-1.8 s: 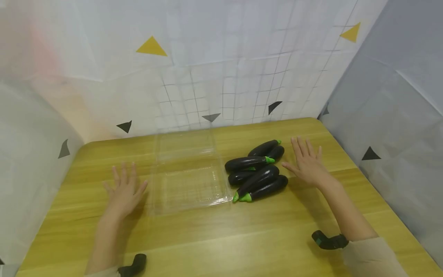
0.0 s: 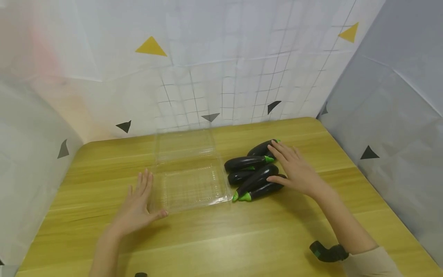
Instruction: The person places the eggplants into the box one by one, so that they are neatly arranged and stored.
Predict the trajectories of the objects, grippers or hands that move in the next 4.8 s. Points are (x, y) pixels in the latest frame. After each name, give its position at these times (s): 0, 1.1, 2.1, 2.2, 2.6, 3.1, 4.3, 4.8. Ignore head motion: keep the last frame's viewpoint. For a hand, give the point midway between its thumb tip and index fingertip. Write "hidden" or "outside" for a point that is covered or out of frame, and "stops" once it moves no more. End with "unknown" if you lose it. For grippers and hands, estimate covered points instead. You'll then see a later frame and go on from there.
dark purple eggplant with green stem: (256, 180) (256, 180) (258, 168) (257, 166) (248, 162) (232, 166) (198, 191) (196, 195)
right hand: (273, 163) (267, 173) (276, 165) (275, 164) (264, 162) (246, 168) (210, 188) (214, 186)

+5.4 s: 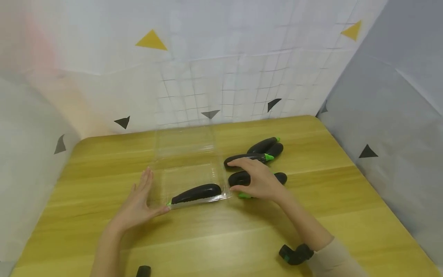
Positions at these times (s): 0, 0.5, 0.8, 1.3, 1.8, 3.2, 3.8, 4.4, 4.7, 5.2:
dark purple eggplant with green stem: (266, 185) (266, 185) (266, 185) (266, 185) (266, 185) (266, 181) (257, 174) (240, 171) (232, 171) (215, 175)
right hand: (234, 177) (257, 176) (266, 173) (272, 175) (275, 178) (279, 184) (271, 176) (253, 174) (245, 173) (229, 176)

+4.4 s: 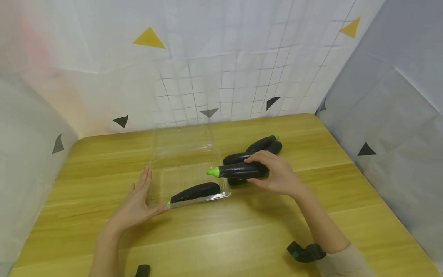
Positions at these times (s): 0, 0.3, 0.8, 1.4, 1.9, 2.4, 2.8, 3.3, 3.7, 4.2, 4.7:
dark purple eggplant with green stem: (239, 171) (230, 171) (214, 174) (206, 176) (193, 183) (193, 182) (194, 178) (190, 179) stops
right hand: (252, 173) (244, 172) (228, 175) (220, 177) (207, 183) (206, 181) (206, 177) (215, 175) (234, 173) (247, 171) (252, 172)

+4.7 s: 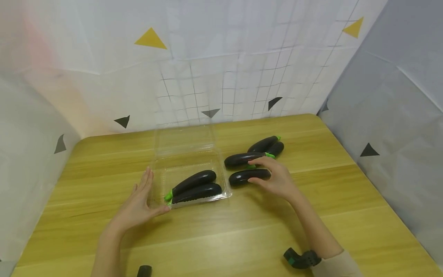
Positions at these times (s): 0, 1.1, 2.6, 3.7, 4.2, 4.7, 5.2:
dark purple eggplant with green stem: (251, 175) (250, 176) (249, 164) (228, 162) (216, 162) (205, 162) (191, 166)
right hand: (253, 173) (254, 176) (253, 166) (232, 163) (221, 163) (209, 162) (197, 167)

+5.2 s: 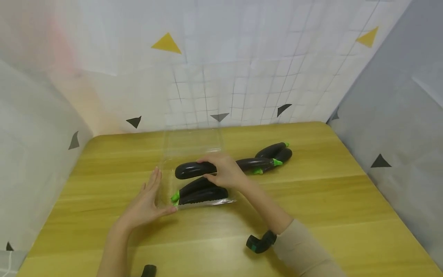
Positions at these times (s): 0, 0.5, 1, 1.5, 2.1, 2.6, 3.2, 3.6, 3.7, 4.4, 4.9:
right hand: (205, 169) (206, 168) (205, 169) (224, 169) (242, 167) (253, 162) (255, 161) stops

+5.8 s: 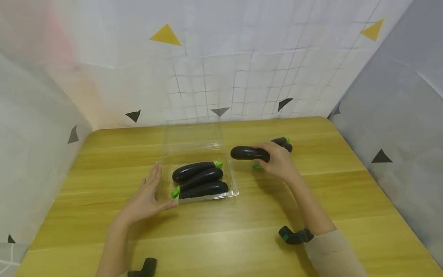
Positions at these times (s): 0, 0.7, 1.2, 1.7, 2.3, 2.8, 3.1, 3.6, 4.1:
dark purple eggplant with green stem: (255, 154) (246, 152) (230, 152) (223, 155) (215, 156) (204, 157) (202, 159) stops
right hand: (259, 155) (250, 153) (234, 153) (228, 156) (219, 156) (208, 157) stops

